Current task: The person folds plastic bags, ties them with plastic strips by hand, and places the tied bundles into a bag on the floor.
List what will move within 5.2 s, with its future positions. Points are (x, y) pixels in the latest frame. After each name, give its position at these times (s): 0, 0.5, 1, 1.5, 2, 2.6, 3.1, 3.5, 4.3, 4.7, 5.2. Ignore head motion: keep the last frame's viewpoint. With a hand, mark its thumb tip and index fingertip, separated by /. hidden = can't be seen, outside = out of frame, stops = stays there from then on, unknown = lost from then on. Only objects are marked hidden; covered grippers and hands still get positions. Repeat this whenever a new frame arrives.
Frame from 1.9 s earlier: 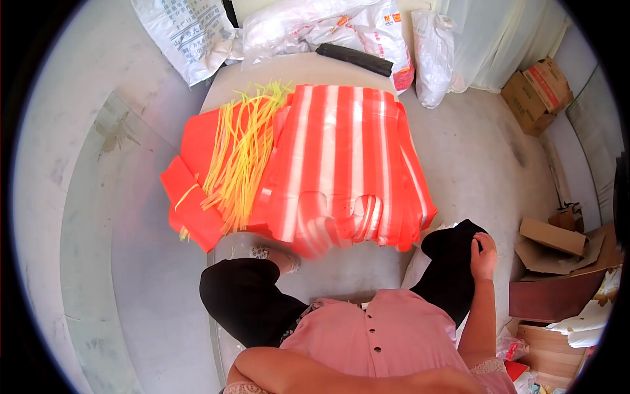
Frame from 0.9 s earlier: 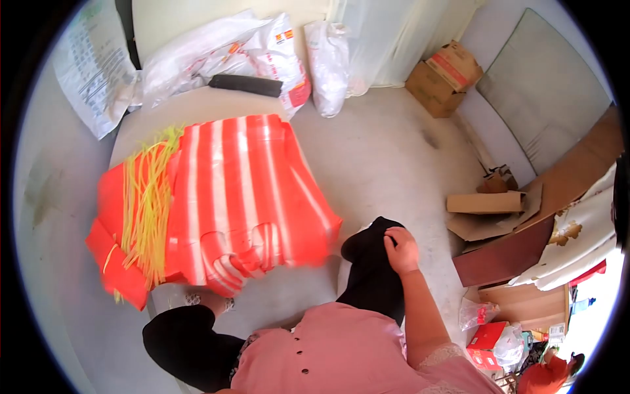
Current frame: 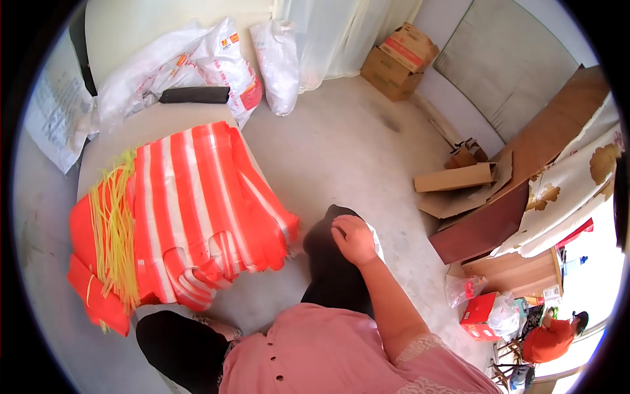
left hand: (320, 348)/(317, 324) (311, 364)/(313, 336) (294, 375)/(302, 345) (173, 273)/(168, 243) (166, 255)/(159, 229) (179, 262)/(173, 229) (184, 246)/(184, 236) (182, 235)/(183, 232) (179, 223)/(185, 224) (179, 223)/(185, 222) (182, 234)/(185, 229)
right hand: (335, 229)/(336, 226) (322, 229)/(323, 225) (312, 231)/(312, 226) (301, 233)/(300, 227) (227, 255)/(216, 243) (208, 259)/(197, 249) (192, 245)/(189, 240) (164, 374)/(181, 378) (171, 378)/(178, 388) (159, 346)/(156, 344) (198, 239)/(193, 220)

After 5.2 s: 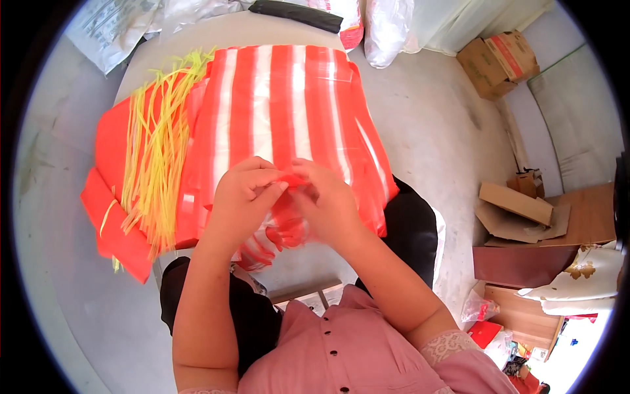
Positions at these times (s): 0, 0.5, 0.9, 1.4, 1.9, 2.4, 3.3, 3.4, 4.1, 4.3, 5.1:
red and white striped plastic bags: (281, 128) (271, 131) (272, 130) (272, 139) (274, 153) (278, 149) (277, 141) (277, 141) (281, 139) (281, 138) (285, 144)
left hand: (279, 185)/(283, 178) (199, 163)/(197, 151) (206, 165)/(198, 154) (220, 222)/(192, 174) (218, 244)/(201, 189) (263, 198)/(248, 157) (268, 223)/(281, 206) (271, 229)/(283, 210) (267, 204)/(271, 196) (264, 200)/(271, 195) (270, 228)/(284, 216)
right hand: (297, 195)/(295, 166) (301, 193)/(293, 172) (303, 183)/(296, 170) (307, 213)/(293, 198) (304, 237)/(293, 227) (302, 243)/(290, 233) (297, 222)/(289, 212) (296, 219)/(289, 209) (363, 184)/(369, 162) (361, 175)/(370, 153) (362, 236)/(365, 206)

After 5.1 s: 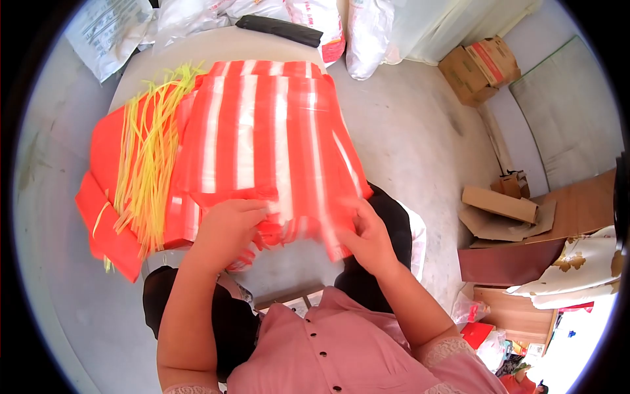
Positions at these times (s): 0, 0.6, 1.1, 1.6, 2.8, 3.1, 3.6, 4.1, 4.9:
red and white striped plastic bags: (265, 151) (256, 144) (257, 143) (257, 144) (258, 140) (255, 141) (255, 153) (255, 166) (257, 164)
left hand: (249, 225)/(262, 214) (250, 230)/(260, 222) (253, 233)/(267, 219) (256, 224)/(263, 214) (249, 219)/(256, 195) (244, 215)/(253, 192) (229, 217)/(232, 199) (216, 212)/(209, 209) (226, 227)/(231, 198)
right hand: (335, 232)/(337, 204) (278, 193)/(271, 177) (269, 198)/(267, 180) (267, 200)/(264, 181) (289, 218)/(275, 199) (288, 215)/(272, 194) (295, 210)/(289, 204) (293, 189)/(302, 190) (318, 219)/(297, 192)

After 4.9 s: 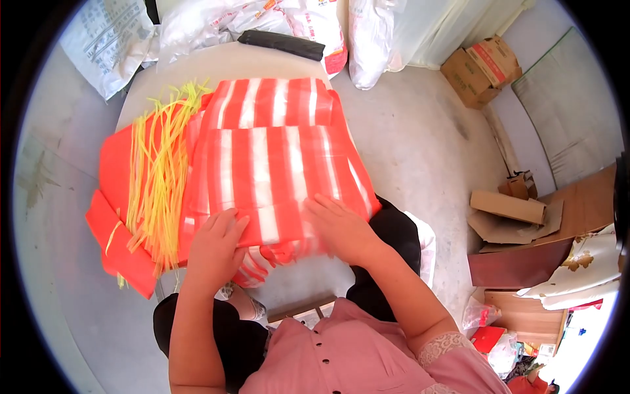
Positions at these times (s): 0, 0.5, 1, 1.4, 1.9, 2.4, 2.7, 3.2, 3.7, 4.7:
red and white striped plastic bags: (268, 185) (271, 186) (285, 202) (287, 202) (290, 200) (289, 201) (287, 201) (287, 199) (286, 201) (282, 213)
left hand: (240, 247)/(244, 219) (228, 242)/(236, 223) (229, 222)/(231, 221) (224, 218)/(216, 202) (230, 225)/(215, 183) (226, 218)/(216, 188) (226, 217)/(220, 192) (225, 216)/(224, 199) (229, 222)/(222, 204) (236, 242)/(241, 220)
right hand: (329, 236)/(307, 211) (338, 235)/(324, 208) (354, 203)/(348, 194) (355, 202)/(348, 197) (360, 189)/(353, 186) (357, 190)/(352, 184) (355, 190)/(353, 186) (352, 188)/(351, 184) (296, 243)/(283, 203) (336, 213)/(327, 204)

